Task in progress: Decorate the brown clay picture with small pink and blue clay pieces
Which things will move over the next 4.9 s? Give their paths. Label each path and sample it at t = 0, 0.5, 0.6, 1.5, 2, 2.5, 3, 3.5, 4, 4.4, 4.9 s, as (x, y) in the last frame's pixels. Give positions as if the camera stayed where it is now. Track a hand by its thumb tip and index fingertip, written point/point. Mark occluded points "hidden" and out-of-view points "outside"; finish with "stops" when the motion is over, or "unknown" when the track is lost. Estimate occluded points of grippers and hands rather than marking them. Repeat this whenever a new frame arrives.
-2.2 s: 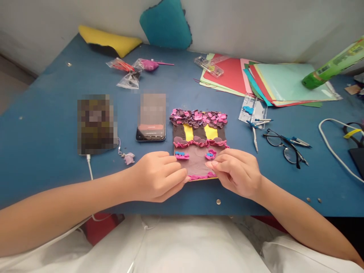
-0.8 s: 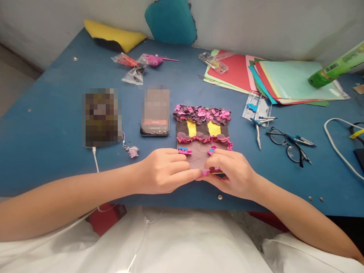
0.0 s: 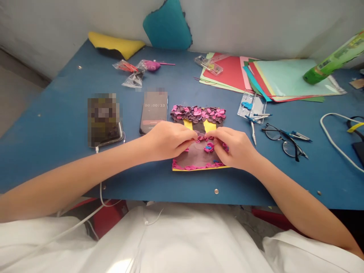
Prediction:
small pink clay piece: hidden hidden hidden hidden hidden hidden (237, 138) (227, 142) (233, 143) (221, 147) (219, 148)
left hand: (192, 139)/(192, 141) (193, 134)/(190, 138) (192, 134)/(190, 137) (196, 135)/(207, 131) (203, 168)/(222, 154) (197, 156)/(204, 160) (200, 171)/(195, 168) (199, 171)/(192, 168) stops
right hand: (216, 140)/(206, 139) (216, 143)/(203, 141) (216, 143)/(202, 141) (210, 148)/(206, 143) (205, 162)/(202, 162) (256, 136)/(253, 148) (236, 133)/(238, 135) (231, 142)/(228, 145) (233, 139)/(234, 150) (225, 147)/(221, 151) (224, 146)/(221, 151)

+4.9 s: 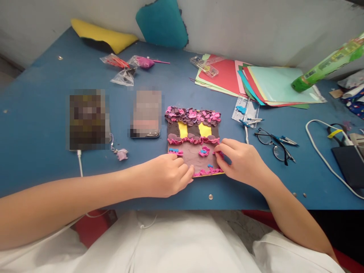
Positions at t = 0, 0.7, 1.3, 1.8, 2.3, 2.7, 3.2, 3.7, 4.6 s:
small pink clay piece: (215, 153) (221, 143) (219, 150) (221, 154) (231, 147) (219, 154) (204, 172) (202, 161) (202, 142)
left hand: (192, 178)/(188, 173) (193, 178)/(188, 173) (192, 178)/(174, 179) (193, 178)/(175, 177) (192, 178)/(175, 177) (193, 172)/(190, 173) (199, 172)/(199, 175) (196, 166)/(199, 168) (195, 164)/(193, 155)
right hand: (220, 152)/(217, 156) (225, 146)/(218, 146) (219, 148)/(225, 153) (219, 152)/(232, 160) (220, 147)/(226, 139) (210, 157)/(214, 155) (199, 167)/(200, 167) (209, 163)/(205, 166) (209, 145)/(205, 145)

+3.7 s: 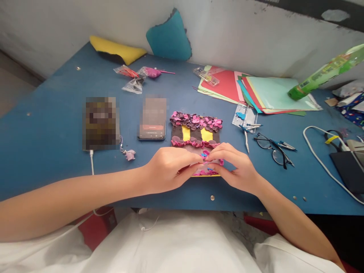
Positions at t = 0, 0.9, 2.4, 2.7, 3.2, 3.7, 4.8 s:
pink clay lump: hidden hidden hidden hidden (195, 163) (200, 173) (190, 160)
small pink clay piece: (204, 161) (204, 145) (206, 145) (206, 146) hidden hidden hidden
left hand: (200, 165)/(202, 167) (198, 164)/(196, 156) (195, 162)/(199, 155) (192, 161)/(199, 155) (200, 165)/(212, 145) (206, 180)/(200, 180) (189, 143)/(181, 172)
right hand: (211, 163)/(207, 165) (211, 147)/(207, 147) (214, 145)/(207, 145) (212, 145)/(208, 144) (204, 169)/(201, 169) (205, 175)/(201, 176) (193, 165)/(191, 155)

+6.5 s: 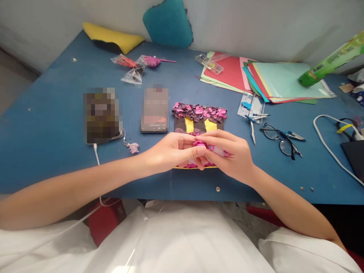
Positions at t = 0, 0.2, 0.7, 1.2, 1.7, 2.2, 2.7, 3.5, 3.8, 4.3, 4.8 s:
pink clay lump: (200, 144) (204, 143) (213, 120) (205, 139) (209, 135) (212, 132) (211, 137) (203, 144) (208, 143) (215, 127) (203, 140)
left hand: (214, 148)/(209, 157) (214, 146)/(204, 154) (200, 128)/(202, 133) (214, 150)/(214, 147) (209, 140)/(202, 149) (210, 135)/(214, 139) (211, 143)/(209, 149) (211, 153)/(203, 151) (205, 144)/(200, 155) (201, 142)/(197, 153) (211, 145)/(206, 147)
right hand: (202, 149)/(195, 143) (205, 145)/(204, 145) (235, 115)/(241, 112) (200, 147)/(200, 133) (215, 134)/(217, 132) (218, 129)/(215, 124) (213, 134)/(211, 140) (199, 148)/(197, 139) (202, 158)/(200, 137) (221, 124)/(225, 122) (207, 142)/(203, 138)

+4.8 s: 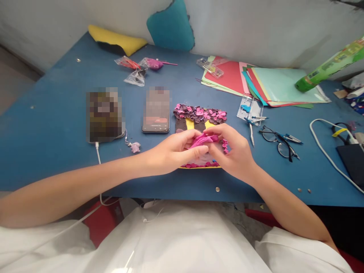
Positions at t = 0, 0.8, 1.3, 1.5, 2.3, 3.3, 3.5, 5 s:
pink clay lump: (204, 140) (214, 133) (206, 144) (207, 144) (206, 137) (209, 141) (213, 134) (202, 147)
left hand: (212, 145)/(207, 147) (204, 134)/(195, 151) (209, 146)/(201, 157) (206, 147)/(198, 157) (209, 144)/(196, 152) (212, 149)/(200, 155) (207, 141)/(198, 151) (213, 151)/(199, 160)
right hand: (208, 143)/(205, 139) (221, 132)/(224, 125) (205, 150)/(201, 143) (207, 148)/(203, 145) (207, 148)/(206, 134) (212, 145)/(210, 144) (226, 127)/(225, 129) (213, 150)/(203, 149)

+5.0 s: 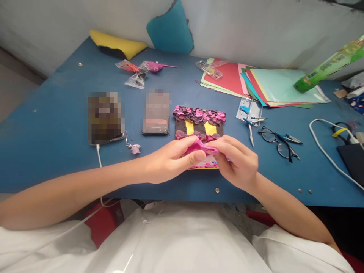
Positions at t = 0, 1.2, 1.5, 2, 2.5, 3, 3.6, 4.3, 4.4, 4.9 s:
pink clay lump: (201, 148) (198, 152) (201, 159) hidden hidden hidden hidden hidden hidden (201, 154)
left hand: (211, 152)/(198, 161) (204, 142)/(195, 159) (209, 149)/(196, 164) (199, 159)/(185, 164) (197, 160)/(183, 165) (196, 160)/(183, 166) (193, 160)/(182, 166) (197, 157)/(186, 164) (195, 150)/(193, 158) (201, 153)/(197, 164)
right hand: (212, 151)/(201, 151) (204, 148)/(201, 146) (207, 153)/(205, 159) (231, 116)/(230, 120) (220, 131)/(239, 139) (216, 138)/(238, 141) (215, 142)/(216, 133) (219, 133)/(217, 126) (219, 134)/(217, 129) (207, 153)/(201, 151)

